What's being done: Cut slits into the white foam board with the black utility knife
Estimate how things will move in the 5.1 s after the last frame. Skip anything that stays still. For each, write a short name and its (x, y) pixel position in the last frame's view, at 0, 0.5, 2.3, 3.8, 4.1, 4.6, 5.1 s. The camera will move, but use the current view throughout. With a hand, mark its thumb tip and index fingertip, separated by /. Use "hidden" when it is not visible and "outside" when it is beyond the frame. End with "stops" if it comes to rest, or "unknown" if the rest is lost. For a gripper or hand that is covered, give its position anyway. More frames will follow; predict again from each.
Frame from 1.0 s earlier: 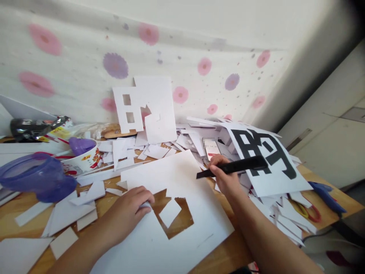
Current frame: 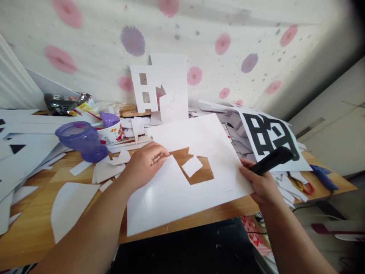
white foam board with cut-out: (178, 142) (186, 114) (133, 106) (132, 111) (135, 116) (133, 116) (131, 115)
black utility knife: (268, 162) (310, 163) hidden (220, 166) (222, 169) (221, 168) (217, 170)
left hand: (165, 157)/(168, 159) (168, 153)/(157, 134) (162, 144)/(158, 144) (158, 145)/(158, 145) (174, 151)/(167, 147) (176, 152)/(167, 146) (173, 151)/(168, 148)
right hand: (239, 166)/(241, 161) (259, 154)/(262, 147) unknown

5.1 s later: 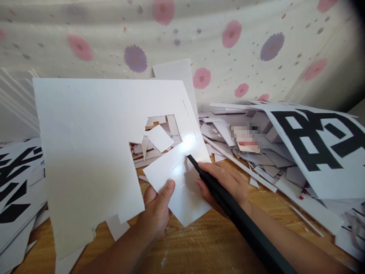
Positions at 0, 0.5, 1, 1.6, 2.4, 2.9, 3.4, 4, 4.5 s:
white foam board with cut-out: (123, 138) (123, 137) (123, 136) (118, 136) (115, 137) (115, 137) (110, 138) (128, 137) (128, 134)
black utility knife: (240, 215) (236, 216) (233, 216) (230, 220) (230, 225) (229, 226) (266, 197) (252, 184) (252, 192)
left hand: (175, 178)/(172, 169) (174, 177)/(170, 169) (172, 178)/(170, 168) (167, 175)/(167, 170) (165, 174)/(164, 166) (165, 174)/(165, 166) (161, 171)/(159, 162) (165, 170)/(169, 167) (165, 175)/(166, 166)
right hand: (201, 181)/(198, 165) (200, 182)/(198, 168) (200, 184)/(198, 169) (199, 188)/(195, 174) (198, 196)/(194, 183) (198, 198)/(193, 183) (222, 179)/(226, 161) (216, 186)/(208, 169) (201, 196)/(205, 184)

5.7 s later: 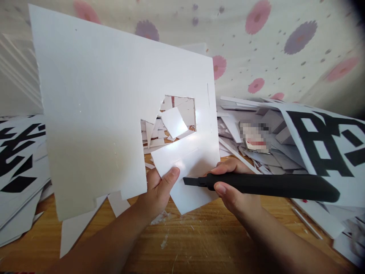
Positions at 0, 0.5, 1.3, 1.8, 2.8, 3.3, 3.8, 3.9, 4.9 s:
white foam board with cut-out: (135, 113) (133, 112) (132, 112) (133, 115) (131, 112) (136, 112) (143, 112) (143, 112) (145, 114)
black utility knife: (262, 185) (265, 185) (272, 183) (276, 185) (273, 186) (277, 174) (281, 174) (281, 173) (277, 165)
left hand: (177, 165)/(179, 163) (177, 167)/(181, 163) (174, 170)/(177, 165) (171, 166)/(171, 157) (173, 168)/(177, 157) (177, 169)/(181, 167) (176, 172)/(180, 166) (176, 173)/(180, 165) (181, 172)/(181, 169)
right hand: (213, 185)/(214, 175) (218, 182)/(217, 175) (223, 179)/(222, 175) (227, 179)/(226, 173) (218, 180)/(222, 175) (224, 172)/(225, 173) (223, 175)/(228, 173) (222, 176)/(228, 173) (229, 168)/(230, 169)

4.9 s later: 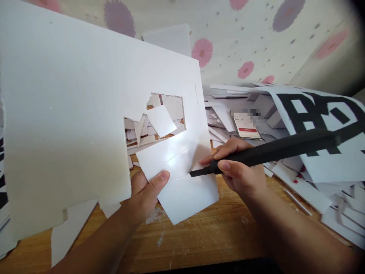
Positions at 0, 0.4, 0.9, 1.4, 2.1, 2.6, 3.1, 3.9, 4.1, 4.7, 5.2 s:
white foam board with cut-out: (118, 111) (117, 111) (97, 121) (101, 123) (106, 125) (106, 125) (105, 125) (92, 126) (85, 126) (68, 126) (29, 121)
black utility knife: (265, 153) (266, 153) (260, 171) (245, 200) (241, 206) (233, 213) (225, 214) (224, 216) (224, 216) (224, 217) (254, 184)
left hand: (167, 170)/(169, 166) (166, 168)/(166, 166) (152, 156)/(153, 154) unknown
right hand: (216, 161)/(218, 161) (220, 160)/(221, 159) (218, 173)/(217, 154) (197, 189)/(201, 170) (190, 185)/(186, 176) (186, 184)/(181, 186) (184, 189)/(181, 192) (185, 188)/(179, 191) (184, 191)/(179, 189) (184, 194)/(186, 204) (208, 175)/(209, 170)

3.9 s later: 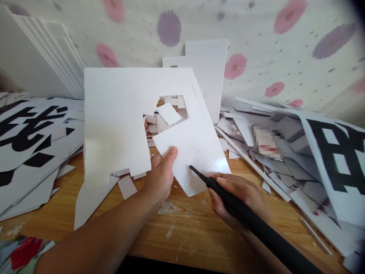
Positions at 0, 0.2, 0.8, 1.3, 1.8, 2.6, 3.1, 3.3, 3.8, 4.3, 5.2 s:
white foam board with cut-out: (139, 113) (134, 112) (123, 109) (100, 99) (126, 96) (158, 87) (158, 83) (152, 89) (161, 97) (166, 101) (163, 97)
black utility knife: (251, 221) (250, 221) (249, 222) (283, 198) (278, 161) (249, 160) (248, 159) (246, 159) (297, 171) (274, 188) (281, 196)
left hand: (174, 147)/(176, 145) (171, 145)/(173, 142) (163, 139)/(165, 133) (151, 130)/(153, 125) (172, 142)/(172, 139) (189, 154)/(188, 152) (186, 153)/(187, 154) (184, 149)/(185, 145) (189, 155)/(188, 153) (193, 161)/(191, 156) (191, 160)/(189, 154)
right hand: (209, 187)/(205, 188) (208, 190)/(205, 186) (208, 192)/(210, 201) (232, 180)/(235, 175) (228, 160)/(225, 151) (222, 159)/(220, 156) (220, 161)/(219, 158) (218, 162)/(217, 162) (260, 165)/(251, 154) (213, 180)/(214, 173) (216, 185)/(215, 177)

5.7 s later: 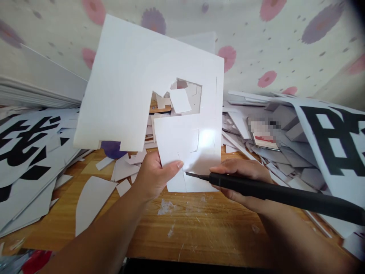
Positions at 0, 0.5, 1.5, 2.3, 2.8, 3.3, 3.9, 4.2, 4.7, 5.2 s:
white foam board with cut-out: (147, 89) (146, 83) (147, 79) (157, 84) (158, 86) (163, 89) (137, 87) (131, 89) (138, 90) (102, 104)
black utility knife: (275, 193) (277, 191) (283, 185) (287, 180) (298, 173) (310, 174) (267, 157) (253, 149) (229, 154) (267, 143)
left hand: (183, 160)/(183, 155) (183, 162)/(183, 155) (183, 163)/(182, 157) (183, 167)/(184, 160) (180, 166)/(182, 158) (181, 164)/(181, 156) (177, 151)/(174, 145) (178, 149)/(175, 144) (178, 149)/(177, 144) (176, 147)/(164, 135)
right hand: (219, 186)/(212, 175) (222, 188)/(215, 173) (233, 187)/(219, 172) (246, 194)/(230, 173) (252, 187)/(236, 168) (263, 187)/(244, 167) (232, 175)/(231, 171) (225, 164)/(224, 157) (211, 159)/(206, 157) (246, 141)/(242, 147)

